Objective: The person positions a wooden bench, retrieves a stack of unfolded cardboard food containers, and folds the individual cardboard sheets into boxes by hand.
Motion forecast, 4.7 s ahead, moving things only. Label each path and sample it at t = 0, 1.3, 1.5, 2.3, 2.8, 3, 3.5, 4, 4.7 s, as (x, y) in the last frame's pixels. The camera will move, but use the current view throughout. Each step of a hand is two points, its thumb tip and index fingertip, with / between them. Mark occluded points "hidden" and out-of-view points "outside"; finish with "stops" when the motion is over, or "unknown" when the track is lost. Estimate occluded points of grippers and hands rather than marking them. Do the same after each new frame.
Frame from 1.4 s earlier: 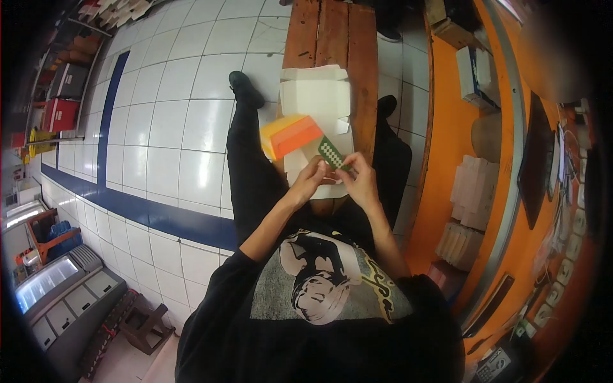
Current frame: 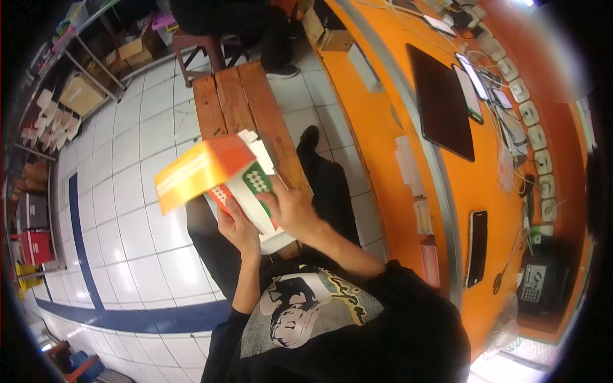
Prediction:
yellow, green and orange cardboard food box: (222, 182) (378, 207) (407, 250) (477, 175) (465, 141) (473, 146) (469, 150) stops
yellow, green and orange cardboard food box: (261, 158) (261, 158) (261, 158) (261, 158) (261, 158) (261, 158) (261, 158) (253, 190) (252, 189)
black smartphone: (476, 248) (476, 248) (476, 248) (476, 248) (477, 239) (490, 236) (497, 249) stops
left hand: (226, 199)/(233, 192) (350, 216)/(348, 197) (372, 243)/(375, 216) (490, 239)/(518, 189) (480, 190)/(488, 157) (490, 197)/(493, 156) (261, 174)/(257, 162) (244, 223)/(238, 214) (299, 234)/(282, 220)
right hand: (267, 189)/(273, 179) (416, 203)/(433, 181) (470, 233)/(474, 209) (503, 184)/(502, 171) (477, 243)/(494, 211) (483, 251)/(494, 227) (323, 207)/(331, 186) (282, 205)/(294, 188) (283, 203)/(286, 200)

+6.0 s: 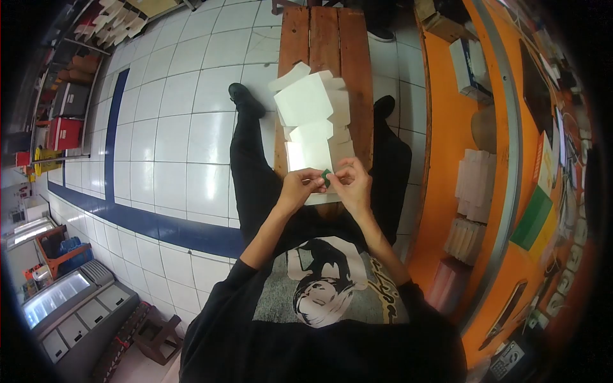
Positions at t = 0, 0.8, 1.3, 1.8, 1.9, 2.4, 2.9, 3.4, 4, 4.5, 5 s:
yellow, green and orange cardboard food box: (308, 129) (306, 128) (302, 128) (295, 144) (298, 144) (301, 143) (315, 118) (291, 146) (299, 169) (296, 169) (315, 137)
left hand: (323, 178)/(326, 176) (323, 172)/(323, 170) (321, 170)/(319, 157) (312, 170)/(310, 163) (310, 169)/(308, 161) (312, 175)/(312, 170) (332, 207)/(325, 184) (304, 151)/(303, 146) (327, 168)/(326, 160) (321, 166)/(317, 156) (296, 159)/(300, 150)
right hand: (330, 175)/(340, 164) (329, 176)/(328, 171) (326, 171)/(326, 150) (321, 172)/(321, 159) (321, 173)/(322, 163) (323, 180)/(323, 170) (335, 172)/(343, 142) (321, 179)/(327, 164) (338, 170)/(345, 165) (333, 183)/(338, 165) (364, 158)/(377, 132)

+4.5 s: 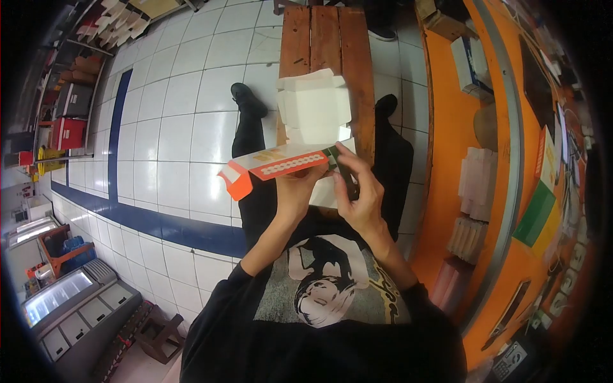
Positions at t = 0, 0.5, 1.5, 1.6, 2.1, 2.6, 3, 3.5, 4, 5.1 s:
yellow, green and orange cardboard food box: (297, 165) (316, 132) (310, 167) (310, 164) (313, 163) (314, 161) (318, 161) (317, 185) (320, 186) (311, 152)
left hand: (322, 161)/(318, 152) (296, 154)/(301, 146) (327, 173)/(327, 166) (328, 174)/(329, 164) (327, 173)/(327, 166) (327, 171)/(327, 165) (332, 179)/(332, 164) (319, 157)/(316, 152) (326, 163)/(324, 159) (316, 175)/(309, 171)
right hand: (334, 178)/(339, 159) (365, 153)/(378, 127) (338, 171)/(342, 148) (335, 172)/(339, 149) (334, 173)/(336, 154) (333, 175)/(335, 156) (334, 164)/(337, 147) (337, 166)/(336, 154) (334, 160)/(337, 159) (361, 159)/(350, 138)

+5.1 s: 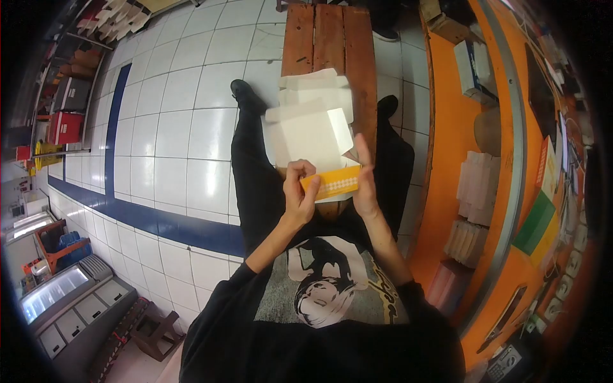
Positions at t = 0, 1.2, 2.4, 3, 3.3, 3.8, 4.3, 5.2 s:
yellow, green and orange cardboard food box: (314, 153) (327, 196) (321, 177) (325, 148) (321, 142) (305, 153) (302, 156) (356, 130)
left hand: (318, 177)/(311, 172) (324, 168)/(323, 152) (330, 157)/(311, 135) (320, 193)/(336, 185) (340, 185)/(339, 172) (333, 176)/(335, 172) (330, 176)/(331, 174) (328, 152)/(327, 151)
right hand: (364, 161)/(353, 140) (345, 166)/(345, 158) (335, 177)/(336, 154) (373, 154)/(368, 155) (355, 168)/(356, 164) (342, 176)/(348, 163) (337, 180)/(338, 174) (355, 165)/(361, 158)

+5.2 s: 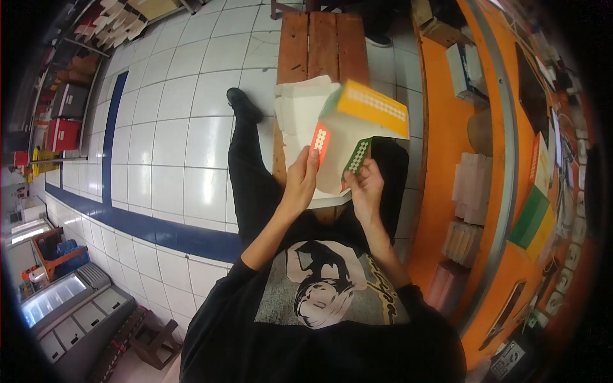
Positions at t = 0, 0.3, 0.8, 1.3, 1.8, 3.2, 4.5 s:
yellow, green and orange cardboard food box: (350, 134) (375, 138) (424, 198) (561, 232) (544, 213) (531, 223) (530, 223)
left hand: (323, 157)/(322, 155) (351, 158)/(347, 161) (380, 213)/(385, 208) (567, 203)/(572, 216) (537, 185)/(546, 198) (559, 199)/(562, 176) (443, 312)/(464, 296)
right hand: (350, 169)/(356, 161) (386, 165)/(382, 162) (443, 195)/(456, 182) (538, 320)/(557, 291) (547, 249)/(555, 249) (515, 249)/(541, 238) (442, 237)/(484, 205)

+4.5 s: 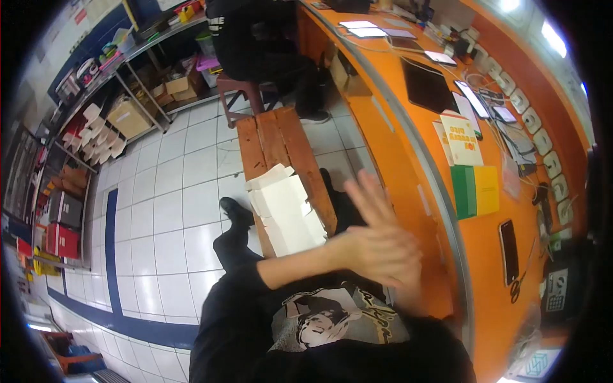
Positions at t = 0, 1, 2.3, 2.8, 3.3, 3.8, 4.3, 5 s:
unfolded cardboard food box sheet: (285, 211) (285, 214) (281, 202) (255, 218) (262, 210) (266, 211) (266, 211) (271, 211)
left hand: (401, 264)/(409, 244) (284, 238)/(266, 238) (294, 241)/(289, 234) (291, 242)/(287, 236) (286, 245)/(286, 245) (288, 245)/(287, 243) (287, 243)/(286, 243) (295, 245)/(290, 237)
right hand: (368, 217)/(378, 179) (298, 231)/(319, 209) (301, 227)/(304, 214) (294, 240)/(288, 226) (290, 242)/(289, 228) (291, 240)/(294, 229) (290, 239)/(293, 235) (283, 232)/(289, 217)

